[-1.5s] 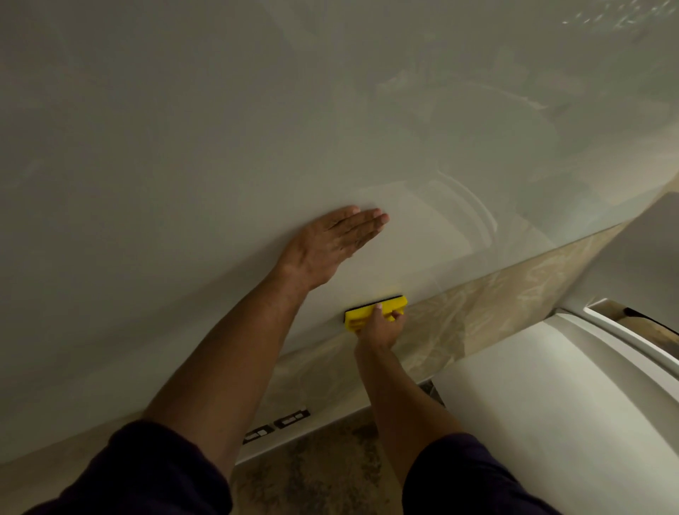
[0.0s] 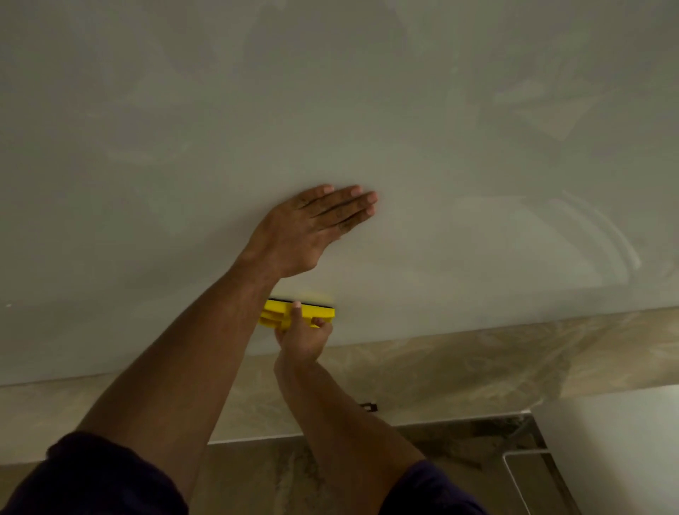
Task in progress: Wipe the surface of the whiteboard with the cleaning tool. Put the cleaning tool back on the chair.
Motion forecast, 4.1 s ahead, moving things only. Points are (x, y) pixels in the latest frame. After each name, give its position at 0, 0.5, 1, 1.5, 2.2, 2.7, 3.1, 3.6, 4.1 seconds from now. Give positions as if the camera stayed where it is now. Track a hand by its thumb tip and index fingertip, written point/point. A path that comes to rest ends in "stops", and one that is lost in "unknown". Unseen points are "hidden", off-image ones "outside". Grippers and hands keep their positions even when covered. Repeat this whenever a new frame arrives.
yellow whiteboard eraser: (298, 313) (338, 276) (308, 310) (470, 260) (537, 258) outside outside outside outside
left hand: (329, 219)/(369, 199) (338, 217)/(367, 197) (298, 202)/(307, 162) (311, 206)/(307, 165) (504, 274)/(519, 218) (621, 318)/(668, 293) outside outside outside
right hand: (294, 302)/(308, 315) (334, 263)/(363, 267) (312, 325)/(313, 318) (484, 276)/(473, 262) (530, 271)/(546, 238) (676, 363)/outside outside outside outside

